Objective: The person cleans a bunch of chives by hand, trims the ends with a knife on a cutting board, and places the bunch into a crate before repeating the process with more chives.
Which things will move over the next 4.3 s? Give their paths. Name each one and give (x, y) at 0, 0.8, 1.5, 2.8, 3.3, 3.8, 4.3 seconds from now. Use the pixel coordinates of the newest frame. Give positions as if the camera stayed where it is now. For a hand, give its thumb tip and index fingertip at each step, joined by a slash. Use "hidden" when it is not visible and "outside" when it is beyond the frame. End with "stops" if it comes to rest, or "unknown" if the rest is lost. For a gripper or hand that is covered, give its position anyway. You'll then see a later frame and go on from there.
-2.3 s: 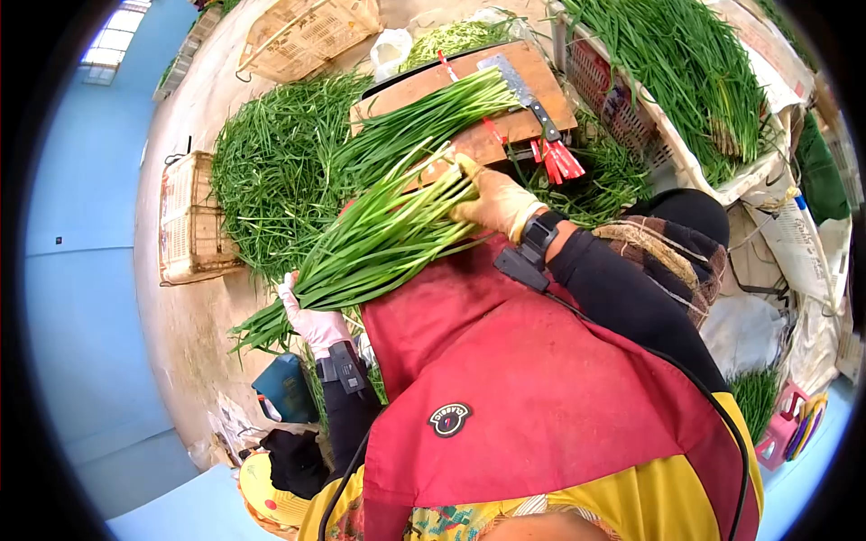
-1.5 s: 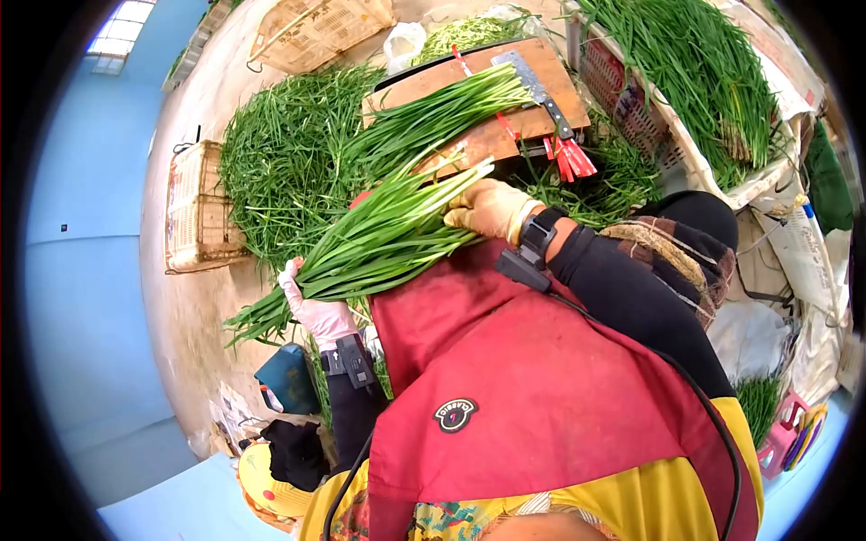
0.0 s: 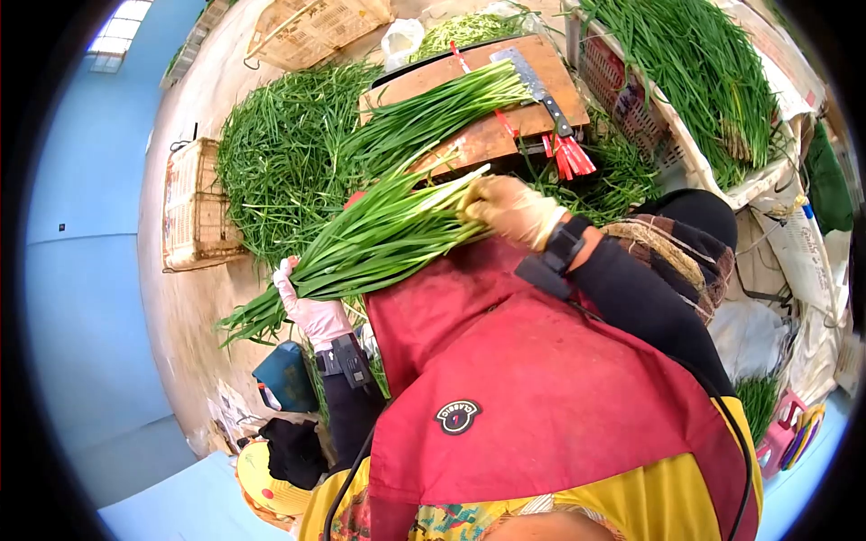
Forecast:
bunch of green chives: (372, 243) (382, 241) (376, 242) (379, 240) (382, 243) (376, 237) (448, 273)
left hand: (277, 273)/(285, 263) (284, 266)/(297, 252) (280, 264)/(294, 251) (277, 260)/(290, 251) (283, 269)/(294, 258) (272, 280)/(288, 261) (403, 389)/(426, 374)
right hand: (470, 208)/(466, 205) (476, 200)/(469, 191) (475, 214)/(473, 204) (454, 210)/(456, 203) (578, 220)/(577, 209) (484, 210)/(461, 203) (536, 162)/(499, 163)

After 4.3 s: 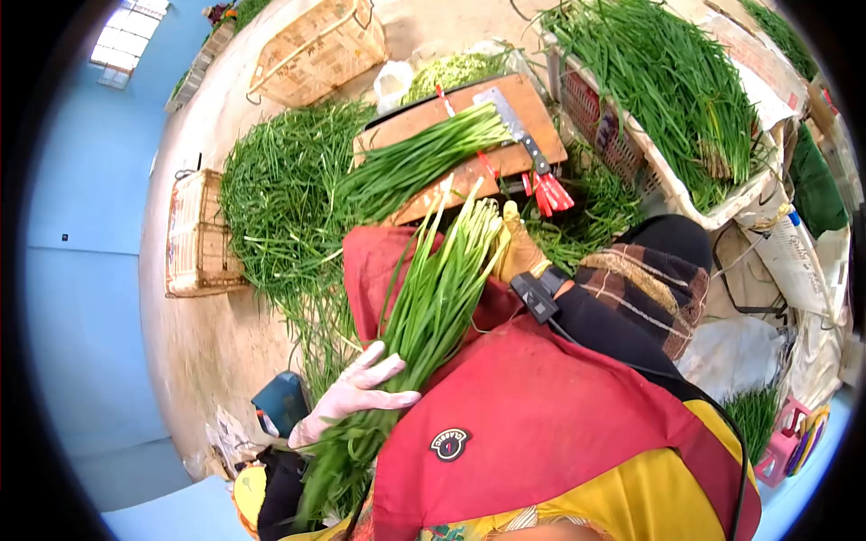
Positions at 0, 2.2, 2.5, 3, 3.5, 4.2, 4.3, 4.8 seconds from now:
bunch of green chives: (426, 308) (457, 288) (429, 305) (444, 297) (476, 304) (462, 300) (464, 299) (468, 293)
left hand: (386, 412)/(406, 398) (433, 283)/(470, 271) (415, 288)/(457, 278) (417, 272)/(444, 272) (445, 309)/(455, 275) (447, 291)/(463, 276) (448, 291)/(462, 279) (456, 295)/(459, 270)
right hand: (508, 204)/(475, 206) (492, 157)/(458, 144) (515, 162)/(496, 157) (480, 243)/(457, 228) (510, 213)/(500, 210) (474, 244)/(463, 208) (468, 248)/(458, 218) (556, 185)/(551, 171)

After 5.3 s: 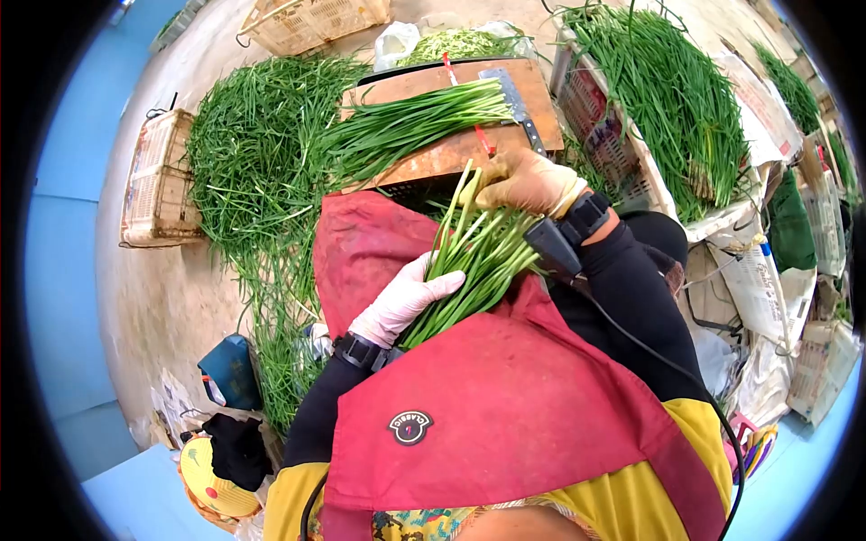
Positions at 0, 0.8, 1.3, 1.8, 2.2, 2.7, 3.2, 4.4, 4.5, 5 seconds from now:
bunch of green chives: (472, 270) (473, 264) (460, 269) (466, 261) (475, 274) (464, 260) (473, 262) (473, 273) (469, 267) (456, 262)
left hand: (462, 270)/(471, 250) (459, 269)/(464, 248) (449, 262)/(458, 245) (445, 259)/(455, 242) (442, 262)/(449, 247) (443, 258)/(455, 246) (469, 306)/(472, 257) (456, 297)/(470, 274) (448, 294)/(463, 272) (444, 303)/(463, 261)
right hand: (484, 201)/(473, 197) (531, 166)/(526, 167) (474, 234)/(483, 206) (618, 134)/(613, 134) (461, 232)/(463, 233) (693, 139)/(675, 134) (509, 216)/(495, 187) (543, 144)/(522, 143) (588, 144)/(558, 139) (514, 230)/(502, 233)

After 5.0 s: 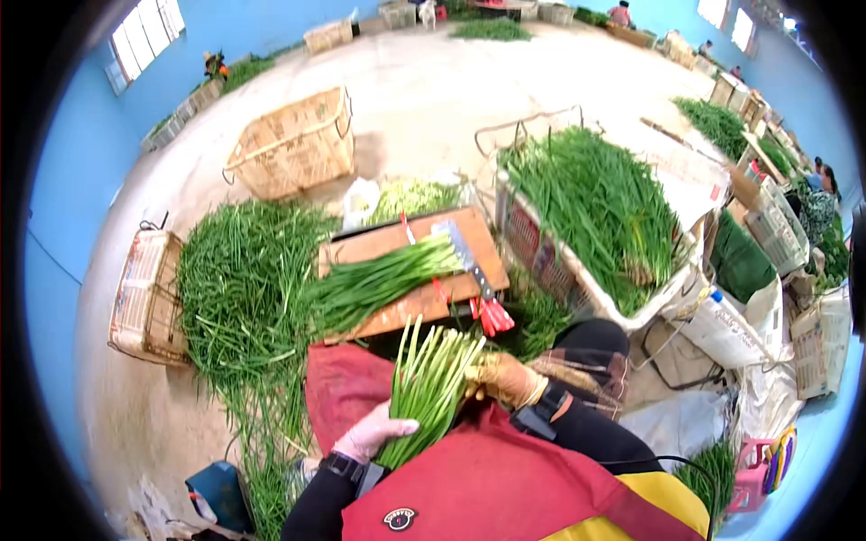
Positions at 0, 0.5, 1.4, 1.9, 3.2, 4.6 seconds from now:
bunch of green chives: (425, 395) (429, 400) (412, 397) (439, 405) (438, 411) (441, 391)
brown plaid cloth: (578, 379) (578, 379) (523, 364) (490, 353) (506, 349) (481, 370)
left hand: (418, 425)/(431, 394) (427, 443)/(440, 412) (418, 428)/(429, 408) (441, 438)/(450, 415) (432, 444)/(440, 419) (456, 400)/(464, 313)
right hand: (466, 365)/(458, 369) (473, 334)/(472, 334) (545, 336)/(530, 333) (500, 319)/(492, 311) (487, 333)/(492, 335) (503, 293)/(490, 273)

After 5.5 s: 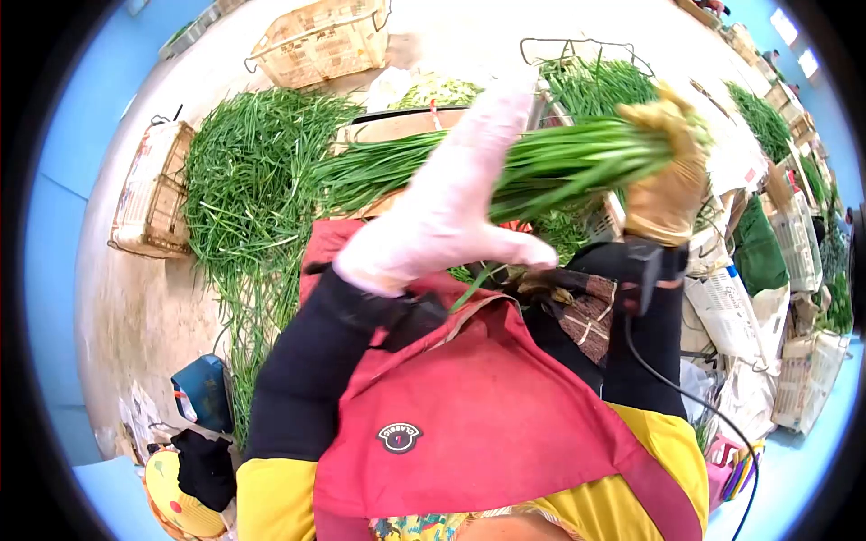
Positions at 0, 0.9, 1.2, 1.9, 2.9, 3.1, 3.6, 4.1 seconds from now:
bunch of green chives: (555, 165) (383, 186) (414, 236) (434, 239) (445, 256) (461, 281) (459, 281) (452, 291)
brown plaid cloth: (568, 298) (568, 298) (568, 298) (568, 298) (559, 173) (500, 246) (548, 200) (497, 241)
left hand: (541, 258)/(528, 84) (377, 218)/(420, 182) (416, 244)/(449, 235) (445, 262)/(464, 250) (457, 279)/(468, 263) (476, 298)/(487, 283) (457, 312)/(473, 282) (467, 309)/(481, 280)
right hand: (668, 108)/(659, 79) (485, 149)/(471, 120) (475, 176)/(463, 159) (517, 148)/(516, 134) (596, 208)/(570, 179) (481, 240)/(472, 208) (557, 191)/(530, 163) (488, 231)/(479, 209)

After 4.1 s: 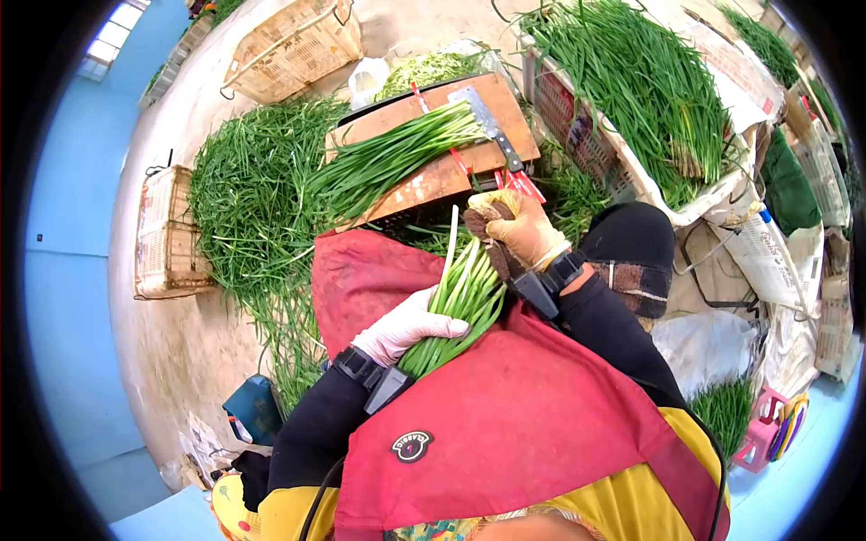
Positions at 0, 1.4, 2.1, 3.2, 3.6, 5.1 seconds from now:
bunch of green chives: (457, 300) (510, 228) (489, 136) (411, 127) (430, 117) (444, 124)
brown plaid cloth: (495, 241) (540, 243) stops
left hand: (470, 326)/(486, 284) (531, 238)/(552, 128) (491, 243)/(388, 11) (440, 157)/(431, 99) (439, 151)/(430, 86) (442, 160)/(437, 100)
right hand: (489, 223)/(475, 200) (584, 84)/(572, 54) outside (710, 111)/(709, 100) (694, 136)/(693, 130) (641, 100)/(647, 91)

